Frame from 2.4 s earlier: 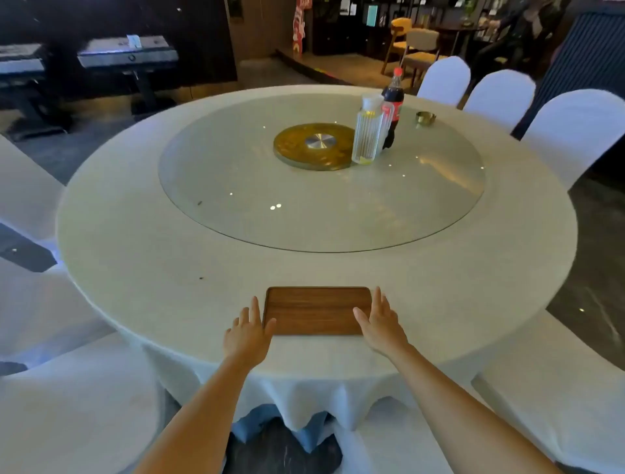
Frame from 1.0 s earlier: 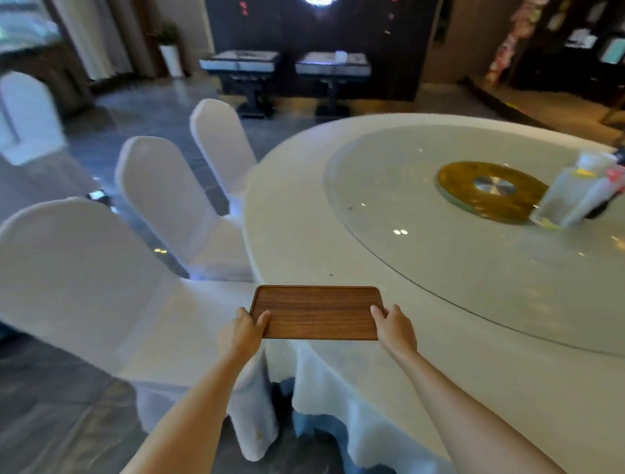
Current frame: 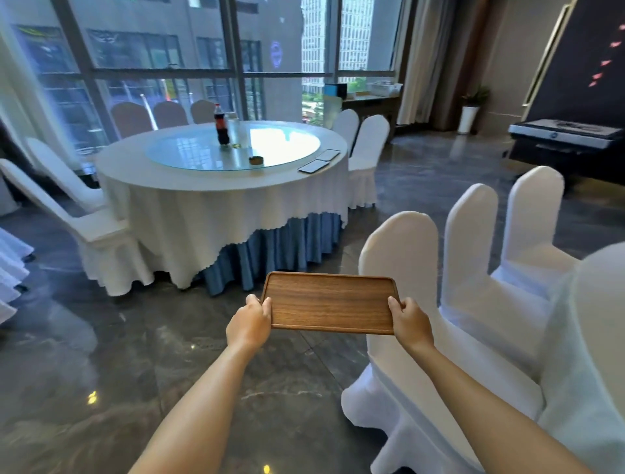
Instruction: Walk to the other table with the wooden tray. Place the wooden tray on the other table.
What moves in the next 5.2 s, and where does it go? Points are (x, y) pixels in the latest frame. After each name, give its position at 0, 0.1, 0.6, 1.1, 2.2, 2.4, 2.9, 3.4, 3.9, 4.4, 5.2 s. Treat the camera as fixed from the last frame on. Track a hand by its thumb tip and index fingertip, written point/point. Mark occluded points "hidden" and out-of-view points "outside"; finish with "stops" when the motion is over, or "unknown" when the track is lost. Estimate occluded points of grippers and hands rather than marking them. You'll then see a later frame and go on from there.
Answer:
wooden tray: (330, 302) (318, 287) (303, 195) (309, 165) (329, 151) (323, 154) (315, 160) stops
left hand: (264, 294)/(258, 310) (257, 281)/(249, 294) (263, 189)/(257, 200) (281, 161)/(279, 170) (309, 153)/(308, 161) (305, 157)/(304, 166) (301, 166)/(304, 173) (303, 169)/(306, 173) (302, 168)/(305, 173) (307, 152)/(308, 155) (315, 157)/(311, 164)
right hand: (392, 295)/(392, 310) (375, 277)/(375, 291) (342, 191)/(341, 201) (340, 163)/(337, 170) (347, 144)/(347, 151) (339, 146)/(340, 153) (324, 154)/(327, 157) (323, 158)/(326, 160) (322, 157)/(325, 160) (326, 147)/(326, 149) (336, 149)/(338, 154)

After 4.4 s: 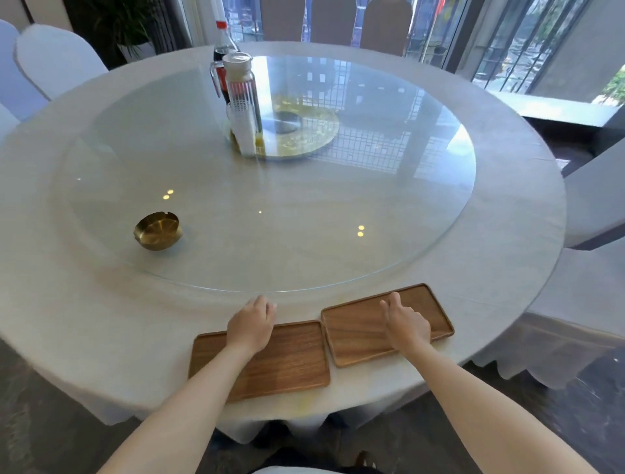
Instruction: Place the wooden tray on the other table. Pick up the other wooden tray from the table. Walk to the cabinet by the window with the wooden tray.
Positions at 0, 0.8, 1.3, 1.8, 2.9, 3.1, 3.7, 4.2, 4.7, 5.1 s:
wooden tray: (385, 324) (382, 325) (373, 310) (275, 325) (258, 361) (259, 362) (260, 359) (301, 348) (486, 356) outside
left hand: (269, 300)/(265, 313) (332, 302)/(312, 308) (315, 282)/(302, 297) (208, 301)/(203, 316) (191, 332)/(187, 346) (194, 329)/(189, 347) (220, 349)/(204, 357) (261, 325)/(237, 333) (448, 312)/(410, 307) outside
right hand: (385, 300)/(393, 300) (442, 310)/(447, 322) (443, 298)/(444, 319) (346, 310)/(350, 323) (323, 351)/(332, 361) (322, 334)/(337, 341) (309, 343)/(322, 361) (355, 345)/(365, 362) (561, 383)/(559, 403) outside

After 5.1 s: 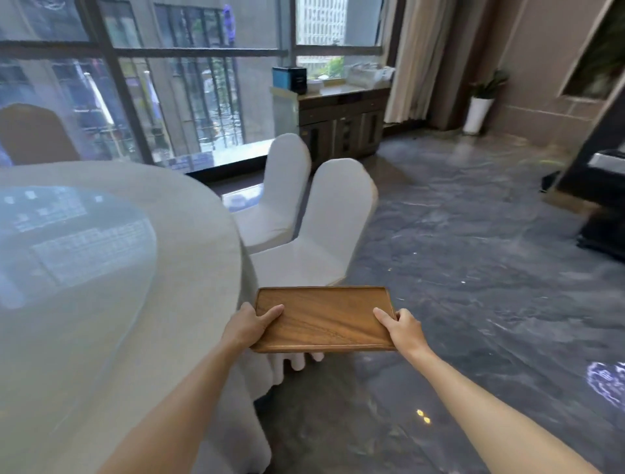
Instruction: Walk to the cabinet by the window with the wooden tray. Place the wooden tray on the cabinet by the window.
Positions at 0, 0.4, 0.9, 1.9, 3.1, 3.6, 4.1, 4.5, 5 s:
wooden tray: (324, 319) (388, 250) (409, 168) (415, 128) (372, 94) (360, 89) (355, 88) (346, 84) (332, 85)
left hand: (283, 302)/(259, 315) (358, 232)/(341, 243) (387, 154)/(374, 164) (401, 122)/(391, 132) (363, 89)/(355, 96) (352, 85)/(346, 91) (348, 85)/(342, 90) (340, 81)/(335, 87) (325, 84)/(322, 88)
right hand: (374, 307)/(386, 323) (433, 247)/(441, 263) (442, 165)/(447, 178) (434, 122)/(438, 129) (383, 89)/(385, 94) (370, 86)/(372, 90) (363, 84)/(365, 87) (353, 81)/(355, 84) (337, 83)/(340, 85)

